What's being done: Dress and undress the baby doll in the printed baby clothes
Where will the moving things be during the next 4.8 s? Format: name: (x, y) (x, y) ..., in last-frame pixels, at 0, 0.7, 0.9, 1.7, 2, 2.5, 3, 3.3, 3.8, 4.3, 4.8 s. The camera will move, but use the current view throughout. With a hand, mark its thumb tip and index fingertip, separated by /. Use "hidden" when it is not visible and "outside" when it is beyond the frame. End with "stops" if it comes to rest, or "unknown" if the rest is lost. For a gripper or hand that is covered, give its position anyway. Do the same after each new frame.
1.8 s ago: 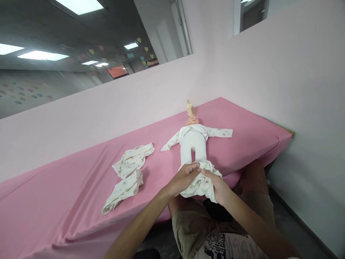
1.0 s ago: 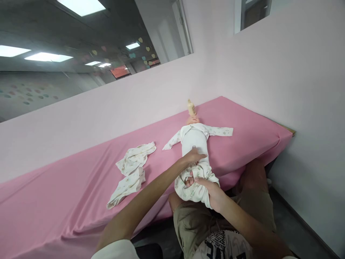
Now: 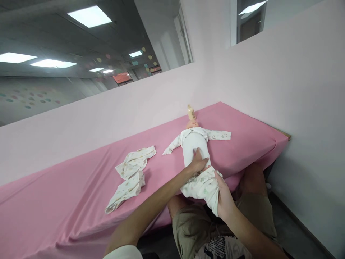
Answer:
white baby pants with green print: (204, 187) (200, 179) (200, 178) (205, 177) (203, 176) (203, 174) (202, 173) (198, 172) (198, 173) (196, 172) (197, 170)
left hand: (211, 158)/(199, 148) (209, 190)/(210, 169) (206, 183)/(210, 176) (204, 171)/(206, 177) (199, 169)/(199, 174) (199, 172)/(204, 168) (199, 179)/(202, 168) (187, 173)/(189, 172) (185, 177)/(186, 176) (182, 160)/(183, 161) (182, 166)/(178, 170)
right hand: (213, 171)/(206, 168) (212, 166)/(203, 167) (208, 167)/(203, 167) (199, 174)/(196, 169) (195, 191)/(199, 173) (209, 179)/(215, 167) (210, 167)/(212, 166) (210, 166)/(210, 163) (212, 156)/(208, 157) (198, 169)/(199, 169) (199, 156)/(195, 159)

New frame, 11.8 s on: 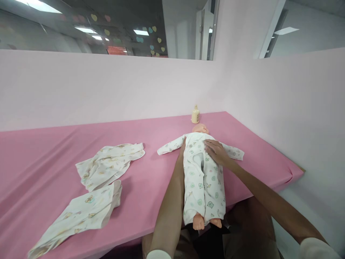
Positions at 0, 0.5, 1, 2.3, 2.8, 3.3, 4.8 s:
white baby shirt with green print: (199, 137) (203, 139) (205, 138) (204, 145) (204, 147) stops
right hand: (207, 147)/(203, 144) (218, 151)/(216, 152) (222, 146)/(223, 150) (221, 153)/(222, 154) (220, 165)/(219, 160) (223, 163)/(223, 168) (215, 166)/(214, 161)

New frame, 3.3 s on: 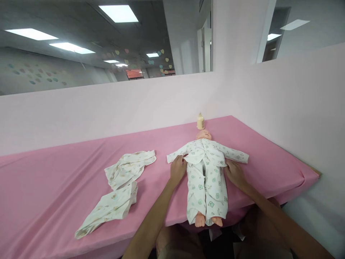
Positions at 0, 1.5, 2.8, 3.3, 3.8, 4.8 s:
left hand: (184, 160)/(184, 164) (192, 159)/(194, 159) (199, 144)/(200, 140) (199, 146)/(200, 147) (202, 144)/(201, 139) (195, 143)/(198, 147)
right hand: (226, 166)/(226, 171) (216, 168)/(215, 164) (203, 140)/(204, 140) (202, 140)/(200, 139) unknown

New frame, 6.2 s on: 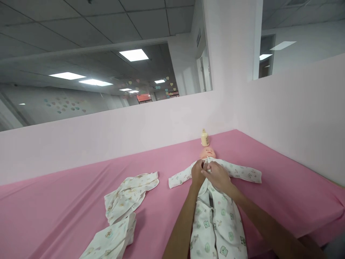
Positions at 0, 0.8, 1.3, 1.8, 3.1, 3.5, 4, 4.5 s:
baby doll: (211, 184) (211, 184) (211, 184) (211, 184) (218, 182) (220, 183) (221, 183) (218, 184)
white baby shirt with green print: (211, 173) (210, 172) (218, 169) (219, 170) (197, 180) (197, 182) (199, 182) (230, 170)
left hand: (205, 164)/(206, 167) (205, 171)/(205, 168) (204, 162)/(203, 167) unknown
right hand: (206, 169)/(209, 169) (216, 167)/(217, 169) (246, 163)/(249, 166) (253, 165)/(254, 167) (201, 168)/(199, 161) (198, 171)/(195, 163) (194, 166)/(192, 165) (182, 173)/(182, 170)

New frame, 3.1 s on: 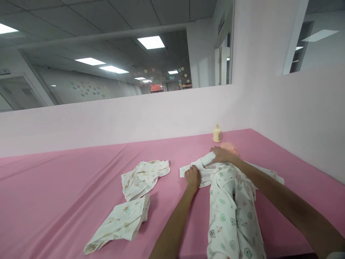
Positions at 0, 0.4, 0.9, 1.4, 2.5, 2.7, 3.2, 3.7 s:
white baby shirt with green print: (208, 173) (207, 175) (209, 176) (243, 169) (257, 172) (264, 170) (265, 176) (269, 179)
left hand: (194, 172)/(194, 170) (193, 171)/(196, 172) (193, 170)/(195, 171) (194, 168)/(193, 170) (246, 164)/(249, 163) (246, 168)/(246, 163) (255, 170)/(258, 166) (260, 170)/(258, 165)
right hand: (213, 162)/(211, 155) (209, 165)/(207, 157) (206, 160)/(204, 159) (194, 165)/(194, 162) (283, 173)/(288, 178) (315, 164)/(315, 167) (270, 165)/(275, 169) (283, 169)/(278, 172)

